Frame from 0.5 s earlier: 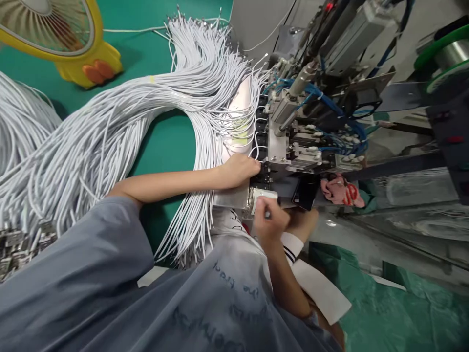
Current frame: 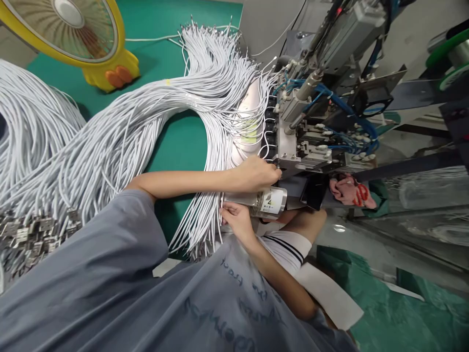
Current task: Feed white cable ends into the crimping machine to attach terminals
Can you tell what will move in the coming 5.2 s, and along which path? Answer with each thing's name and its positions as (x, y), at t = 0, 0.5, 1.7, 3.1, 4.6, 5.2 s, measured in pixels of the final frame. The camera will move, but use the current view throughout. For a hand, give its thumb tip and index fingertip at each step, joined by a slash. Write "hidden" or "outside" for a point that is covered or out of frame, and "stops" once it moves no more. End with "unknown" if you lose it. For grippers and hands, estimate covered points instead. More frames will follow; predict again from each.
white cable: hidden (291, 188) (294, 186) (285, 177) (261, 149) (272, 145)
white cable: hidden hidden hidden hidden (223, 204) (292, 181)
left hand: (272, 175)/(269, 177) (284, 187)/(288, 186) (288, 186)/(290, 190) (270, 178)/(280, 178) (259, 164)/(259, 167) (287, 179)/(288, 183)

